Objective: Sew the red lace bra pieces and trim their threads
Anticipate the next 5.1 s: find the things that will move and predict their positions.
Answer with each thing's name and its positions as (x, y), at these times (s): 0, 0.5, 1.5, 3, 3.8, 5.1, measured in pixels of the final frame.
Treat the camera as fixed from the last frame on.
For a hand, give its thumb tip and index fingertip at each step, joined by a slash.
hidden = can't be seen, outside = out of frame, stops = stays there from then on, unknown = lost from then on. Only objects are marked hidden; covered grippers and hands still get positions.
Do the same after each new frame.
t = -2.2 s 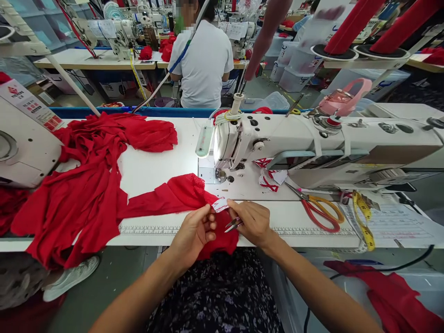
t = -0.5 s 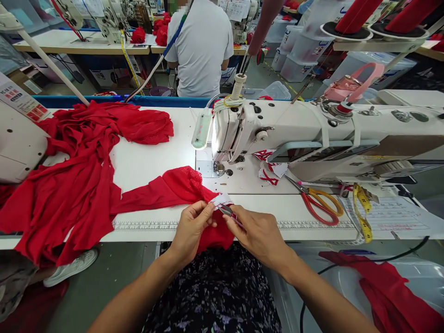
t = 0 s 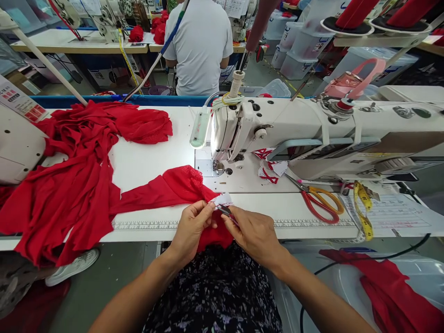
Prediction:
red lace bra piece with white label: (209, 195) (210, 196) (211, 196) (211, 196) (213, 197) (222, 203)
small metal thread snips: (229, 215) (230, 213) (232, 216) (228, 216) (236, 212) (275, 207)
left hand: (216, 202)/(213, 216) (217, 203)/(213, 217) (218, 204)/(214, 217) (218, 204)/(219, 215) (218, 205)/(218, 217) (223, 193)/(223, 197)
right hand: (226, 216)/(227, 215) (228, 214)/(230, 219) (230, 219)/(234, 221) (227, 217)/(230, 221) (231, 214)/(231, 202) (265, 197)/(259, 202)

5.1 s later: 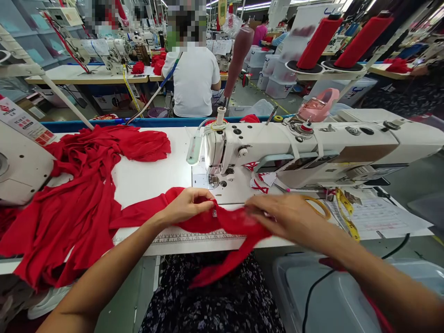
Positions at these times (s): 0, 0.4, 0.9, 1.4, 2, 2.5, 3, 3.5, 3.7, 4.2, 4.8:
red lace bra piece with white label: (217, 213) (215, 202) (213, 203) (213, 205) (215, 205) (217, 205) (217, 204) (219, 205) (218, 204) (217, 204) (215, 202)
small metal thread snips: (262, 213) (238, 216) (221, 213) (223, 213) (222, 210) (222, 209) (221, 208) (233, 203) (231, 199) (228, 200) (223, 203)
right hand: (253, 205)/(249, 210) (228, 210)/(226, 209) (217, 211)/(221, 224) (218, 212)/(222, 223) (217, 208)/(220, 221) (220, 204)/(218, 218) (219, 207)/(219, 220) (226, 204)/(219, 197) (224, 200)/(223, 203) (224, 202)/(222, 202) (223, 207)/(225, 196)

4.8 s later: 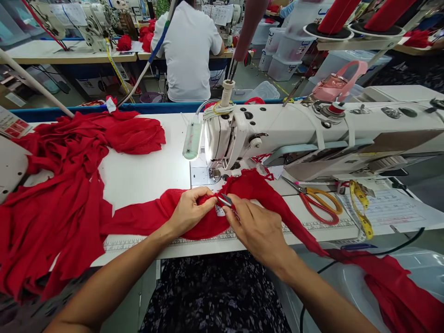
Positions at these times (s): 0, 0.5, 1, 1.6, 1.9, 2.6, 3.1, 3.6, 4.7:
small metal thread snips: (228, 203) (223, 201) (221, 200) (219, 200) (219, 199) (230, 194) (234, 198) (224, 203) (222, 203)
left hand: (217, 197)/(214, 204) (217, 198)/(214, 205) (215, 199)/(213, 206) (214, 199)/(210, 208) (214, 199)/(210, 207) (219, 200)/(217, 205) (222, 199)/(221, 201) (216, 194)/(220, 195) (216, 196)/(220, 197)
right hand: (228, 207)/(230, 195) (223, 206)/(226, 194) (226, 205)/(225, 195) (231, 208)/(223, 197) (231, 206)/(226, 202) (222, 194)/(227, 201) (225, 195)/(226, 199) (222, 207)/(222, 216) (223, 201)/(219, 212)

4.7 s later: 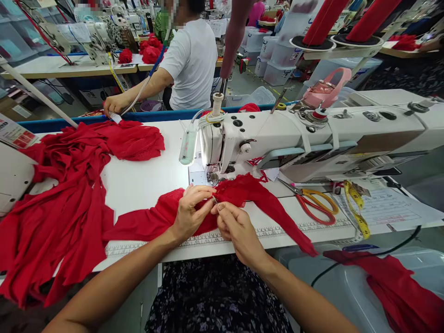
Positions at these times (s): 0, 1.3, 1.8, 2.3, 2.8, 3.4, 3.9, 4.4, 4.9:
small metal thread snips: (219, 205) (218, 205) (240, 202) (230, 198) (229, 197) (220, 206) (220, 206) (218, 204) (226, 198)
right hand: (218, 204)/(216, 214) (217, 206)/(215, 216) (227, 202)/(222, 198) (219, 198)/(219, 203) (218, 194)/(220, 200) (217, 208)/(221, 217) (217, 206)/(222, 217) (218, 201)/(216, 215) (223, 201)/(220, 206)

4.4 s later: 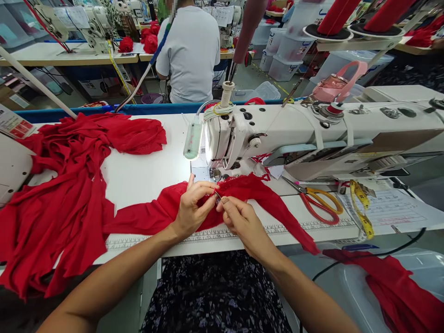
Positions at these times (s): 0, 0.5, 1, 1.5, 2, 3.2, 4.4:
small metal thread snips: (221, 201) (230, 195) (232, 192) (232, 192) (224, 202) (220, 199) (233, 195)
right hand: (222, 198)/(219, 211) (227, 197)/(223, 203) (221, 193)/(224, 197) (219, 190)/(222, 197) (221, 202)/(222, 209) (222, 196)/(220, 211) (222, 194)/(221, 197)

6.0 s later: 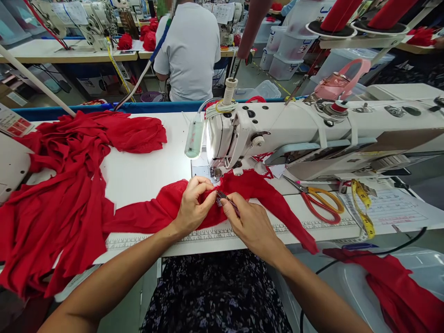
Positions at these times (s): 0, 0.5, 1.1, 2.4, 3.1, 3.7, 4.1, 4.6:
small metal thread snips: (227, 201) (224, 199) (223, 199) (222, 196) (232, 194) (235, 189) (233, 194) (229, 194)
right hand: (224, 201)/(229, 211) (224, 200)/(226, 213) (225, 199)/(227, 213) (224, 196)/(220, 209) (223, 194)/(222, 195) (224, 194)/(228, 185) (225, 195)/(220, 186) (225, 195)/(224, 198)

